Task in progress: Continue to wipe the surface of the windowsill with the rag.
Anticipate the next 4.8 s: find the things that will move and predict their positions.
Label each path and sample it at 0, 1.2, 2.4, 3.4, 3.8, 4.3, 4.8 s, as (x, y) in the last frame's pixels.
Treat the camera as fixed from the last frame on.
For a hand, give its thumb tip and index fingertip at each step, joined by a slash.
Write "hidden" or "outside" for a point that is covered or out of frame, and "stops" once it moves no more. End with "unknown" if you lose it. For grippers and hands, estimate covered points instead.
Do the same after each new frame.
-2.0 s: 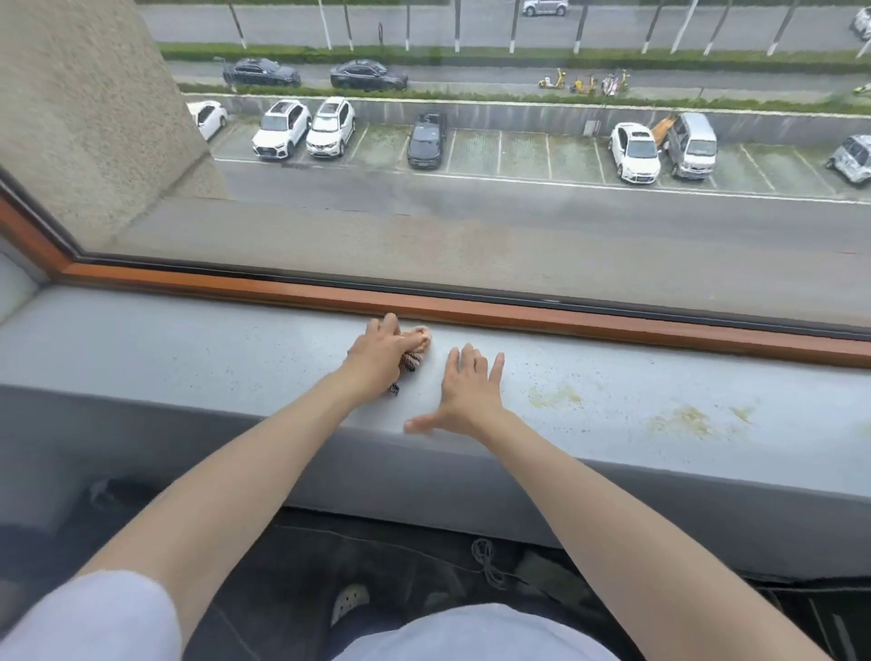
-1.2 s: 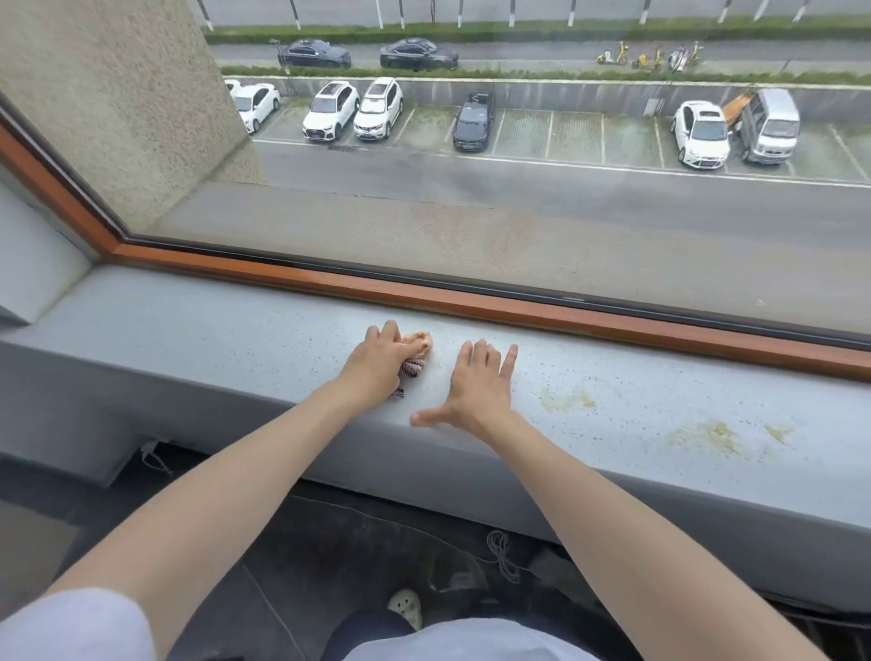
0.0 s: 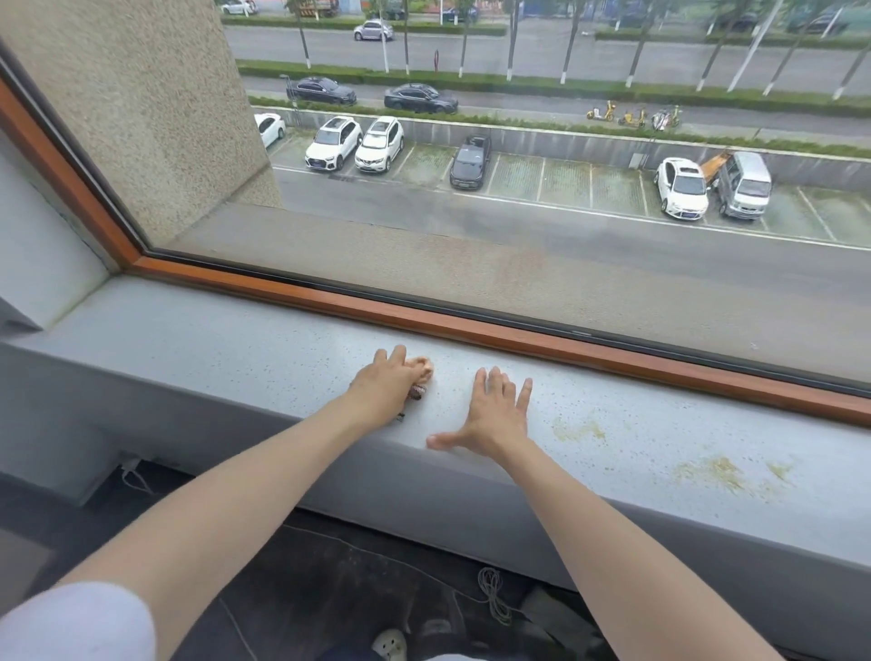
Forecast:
checkered rag: (418, 383) (412, 378) (384, 496) (401, 486) (399, 472) (420, 428) (415, 414)
left hand: (388, 381)/(422, 359) (384, 370)/(430, 355) (349, 501)/(400, 464) (369, 478)/(419, 456) (371, 461)/(423, 452) (392, 420)/(440, 406) (386, 408)/(432, 394)
right hand: (427, 441)/(487, 366) (412, 438)/(472, 367) (398, 489)/(452, 418) (444, 527)/(469, 445) (437, 521)/(463, 444) (442, 525)/(470, 440) (431, 523)/(460, 437)

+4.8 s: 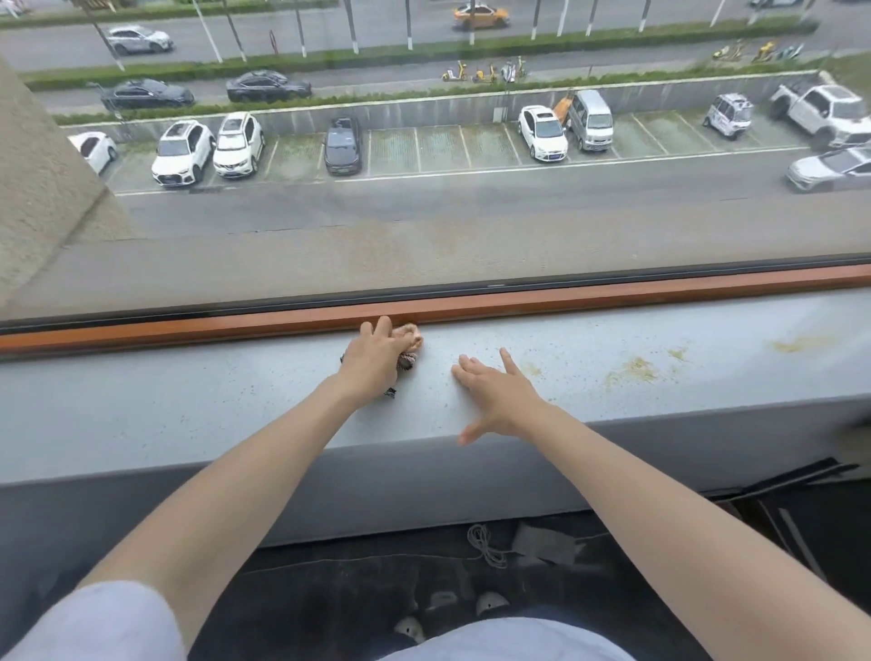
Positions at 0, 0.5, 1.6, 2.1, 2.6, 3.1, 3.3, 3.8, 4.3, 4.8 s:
checkered rag: (407, 356) (428, 371) (428, 323) (457, 313) (474, 321) (460, 330) (457, 315) (478, 365) (459, 395) (456, 394)
left hand: (379, 357)/(416, 333) (400, 365)/(446, 350) (403, 323)/(433, 296) (437, 314)/(465, 294) (441, 312)/(485, 305) (429, 324)/(473, 321) (437, 312)/(470, 294) (458, 364)/(489, 350) (441, 389)/(478, 382) (435, 392)/(471, 374)
right hand: (456, 439)/(455, 361) (452, 438)/(447, 352) (526, 402)/(538, 327) (520, 388)/(530, 311) (510, 370)/(520, 296) (508, 382)/(519, 310) (505, 387)/(516, 314) (504, 398)/(516, 327) (503, 401)/(515, 326) (508, 408)/(518, 332)

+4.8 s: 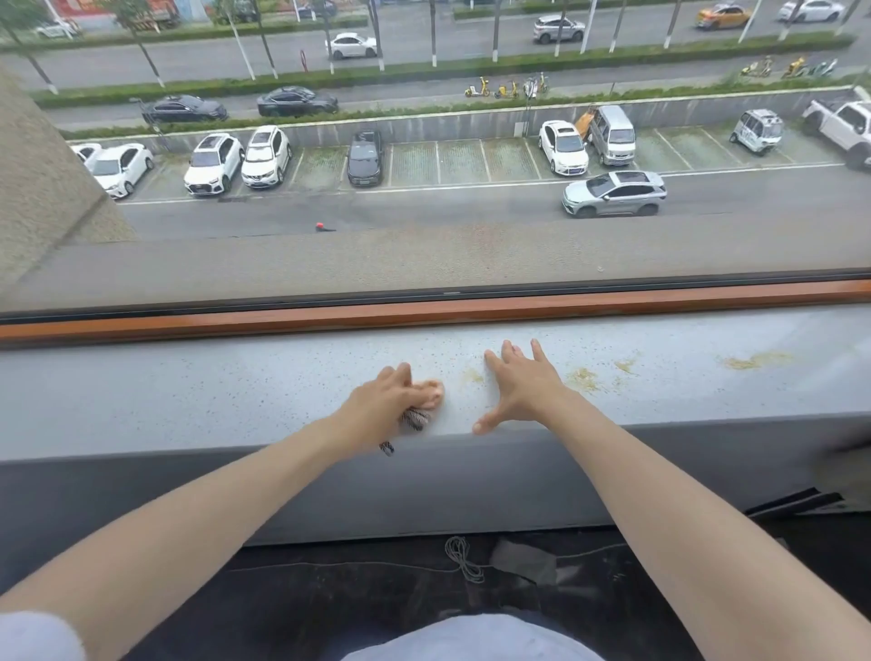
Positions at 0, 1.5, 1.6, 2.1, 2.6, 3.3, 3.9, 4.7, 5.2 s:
checkered rag: (418, 413) (485, 403) (466, 411) (480, 392) (488, 360) (505, 336) (477, 348) (492, 335) (454, 364)
left hand: (395, 411)/(436, 393) (364, 404)/(373, 394) (362, 407)/(372, 398) (362, 407)/(370, 389) (359, 401)/(367, 382) (360, 394)/(368, 381) (361, 398)/(369, 383) (353, 406)/(365, 394) (357, 418)/(369, 406)
right hand: (472, 430)/(490, 350) (418, 424)/(447, 388) (430, 438)/(430, 404) (463, 398)/(458, 375) (468, 376)/(455, 351) (509, 362)/(486, 325) (485, 373)/(452, 357) (479, 358)/(457, 324) (451, 392)/(422, 369)

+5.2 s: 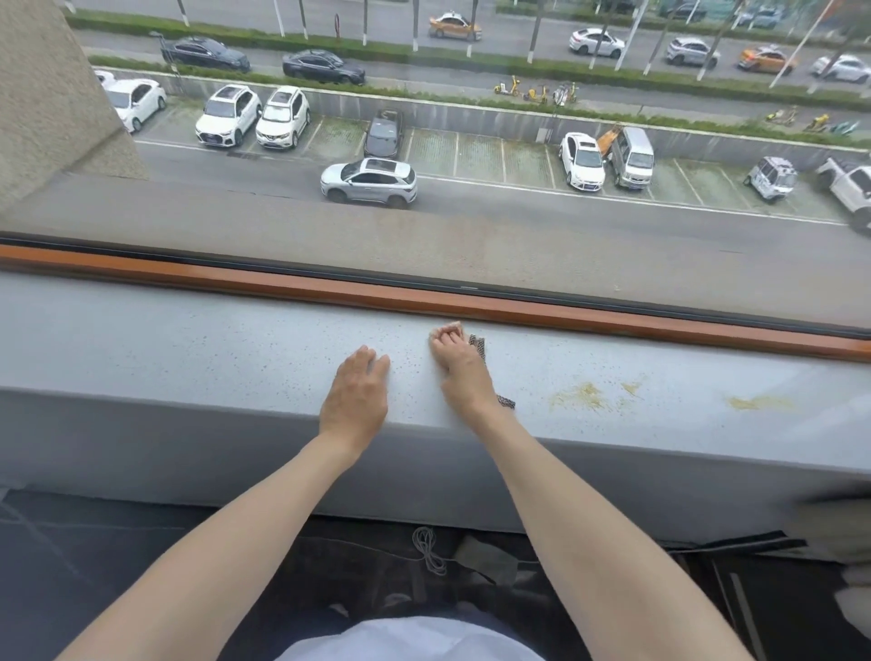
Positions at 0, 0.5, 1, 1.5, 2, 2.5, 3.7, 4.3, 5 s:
checkered rag: (471, 346) (482, 350) (529, 339) (539, 352) (562, 364) (593, 348) (607, 356) (565, 382) (574, 357)
left hand: (368, 384)/(381, 375) (360, 386)/(377, 378) (360, 364)/(375, 356) (370, 354)/(385, 345) (389, 342)/(407, 325) (501, 310)/(524, 281) (499, 308)/(520, 278) (503, 307)/(528, 280) (506, 308)/(531, 280)
right hand: (464, 373)/(437, 347) (485, 373)/(464, 351) (528, 366)/(502, 337) (536, 384)/(515, 346) (555, 401)/(540, 350) (580, 371)/(568, 330) (618, 388)/(578, 345) (579, 400)/(539, 359) (570, 386)/(546, 339)

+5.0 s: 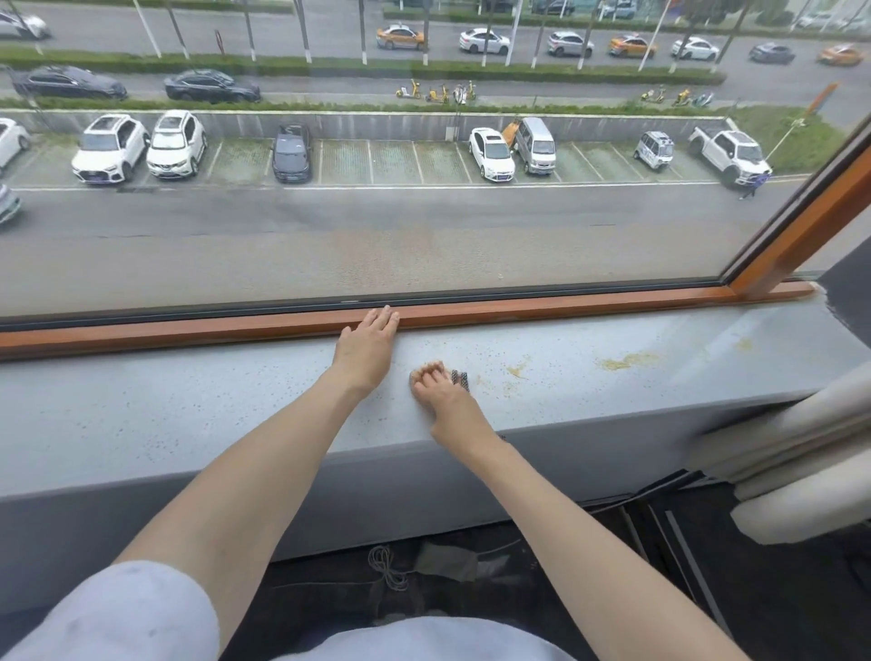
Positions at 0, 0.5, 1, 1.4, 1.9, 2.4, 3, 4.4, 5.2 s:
checkered rag: (445, 377) (437, 369) (432, 350) (475, 341) (503, 354) (454, 358) (502, 342) (532, 380) (525, 382)
left hand: (371, 339)/(395, 304) (365, 349)/(393, 310) (367, 355)/(393, 314) (362, 358)/(392, 317) (369, 349)/(396, 309) (380, 350)/(401, 311) (375, 350)/(403, 308) (435, 365)/(446, 335) (431, 354)/(450, 325)
right hand: (444, 408)/(415, 363) (439, 397)/(406, 358) (430, 371)/(412, 356) (478, 357)/(461, 342) (479, 355)/(470, 331) (419, 356)/(410, 326) (497, 357)/(475, 331) (537, 405)/(497, 377) (532, 407)/(491, 383)

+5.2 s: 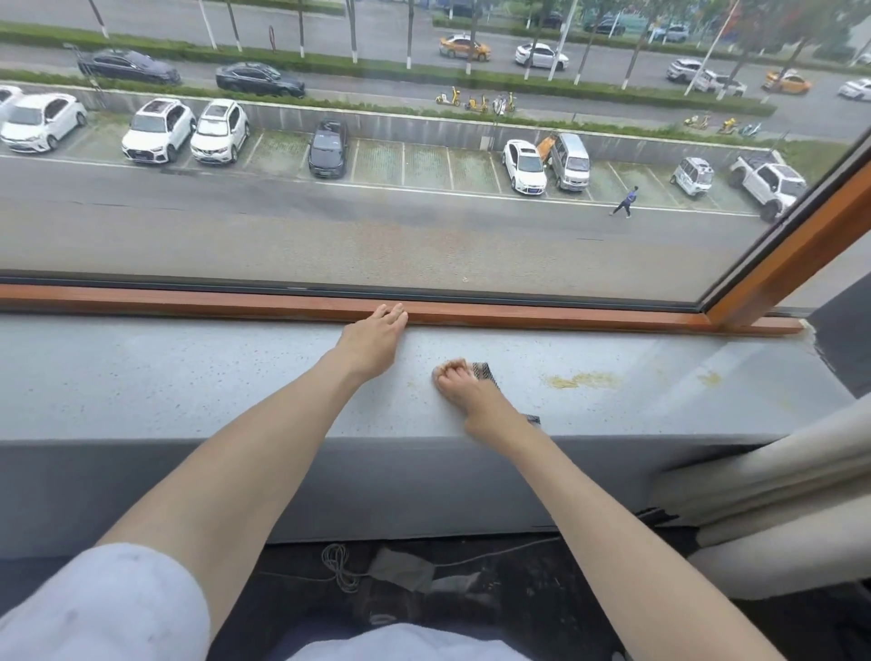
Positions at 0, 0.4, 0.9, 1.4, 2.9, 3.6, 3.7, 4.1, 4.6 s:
checkered rag: (478, 375) (441, 382) (435, 357) (422, 355) (408, 423) (430, 369) (420, 373) (429, 346) (428, 348)
left hand: (377, 334)/(406, 306) (373, 331)/(402, 303) (364, 323)/(387, 301) (356, 322)/(380, 306) (317, 331)/(338, 325) (322, 328)/(344, 311) (324, 325)/(346, 311) (339, 331)/(359, 307) (339, 337)/(353, 316)
right hand: (480, 404)/(441, 372) (465, 414)/(413, 384) (433, 386)/(397, 353) (405, 384)/(379, 347) (405, 456)/(361, 414) (409, 388)/(384, 349) (402, 402)/(372, 355) (403, 361)/(384, 329) (405, 368)/(387, 323)

